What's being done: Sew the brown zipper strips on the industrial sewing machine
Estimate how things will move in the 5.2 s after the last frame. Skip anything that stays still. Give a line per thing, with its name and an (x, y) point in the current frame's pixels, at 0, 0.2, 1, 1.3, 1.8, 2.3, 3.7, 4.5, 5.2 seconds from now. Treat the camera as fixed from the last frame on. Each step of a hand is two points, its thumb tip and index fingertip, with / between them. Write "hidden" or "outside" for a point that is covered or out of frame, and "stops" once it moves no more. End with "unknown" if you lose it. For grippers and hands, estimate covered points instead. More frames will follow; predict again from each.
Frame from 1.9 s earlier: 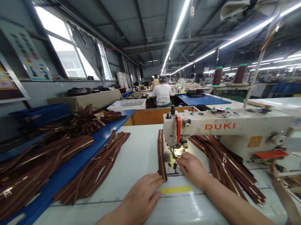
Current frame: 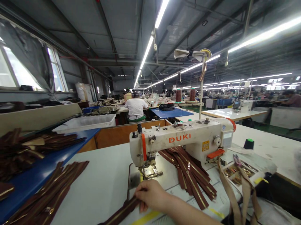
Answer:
brown zipper strip with gold teeth: (120, 214) outside outside outside outside outside outside outside outside
right hand: (130, 194)/(134, 198) (132, 192)/(136, 197) (147, 195)/(143, 197) (146, 192)/(144, 196) (146, 189)/(146, 194) (146, 189)/(147, 193) (146, 187)/(146, 190) (149, 201)/(148, 205) (149, 202)/(150, 205)

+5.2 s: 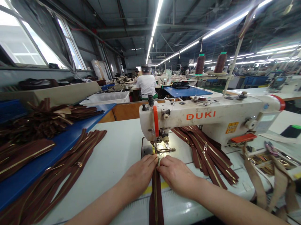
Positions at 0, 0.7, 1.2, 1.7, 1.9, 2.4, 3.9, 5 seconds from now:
brown zipper strip with gold teeth: (156, 197) (158, 192) (159, 188) (159, 188) (159, 187) (158, 185) (164, 194) (162, 194)
left hand: (152, 168)/(160, 162) (153, 163)/(160, 157) (154, 160)/(160, 155) (151, 162)/(159, 156) (149, 163)/(159, 157) (150, 162)/(159, 157) (163, 202)/(172, 197) (157, 181)/(165, 180)
right hand: (160, 173)/(160, 175) (160, 168)/(160, 169) (161, 164)/(161, 166) (160, 163)/(161, 166) (160, 163)/(160, 165) (160, 162)/(159, 164) (167, 182)/(164, 188) (168, 186)/(164, 182)

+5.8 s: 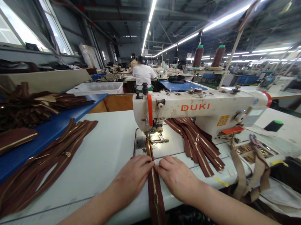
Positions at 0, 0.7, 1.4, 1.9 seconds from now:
brown zipper strip with gold teeth: (154, 184) (154, 182) (151, 170) (148, 167)
left hand: (149, 169)/(156, 169) (148, 169)/(156, 166) (147, 155)/(153, 149) (146, 155)/(151, 150)
right hand: (160, 176)/(156, 172) (159, 173)/(156, 171) (155, 153)/(153, 153) (155, 149)/(153, 149)

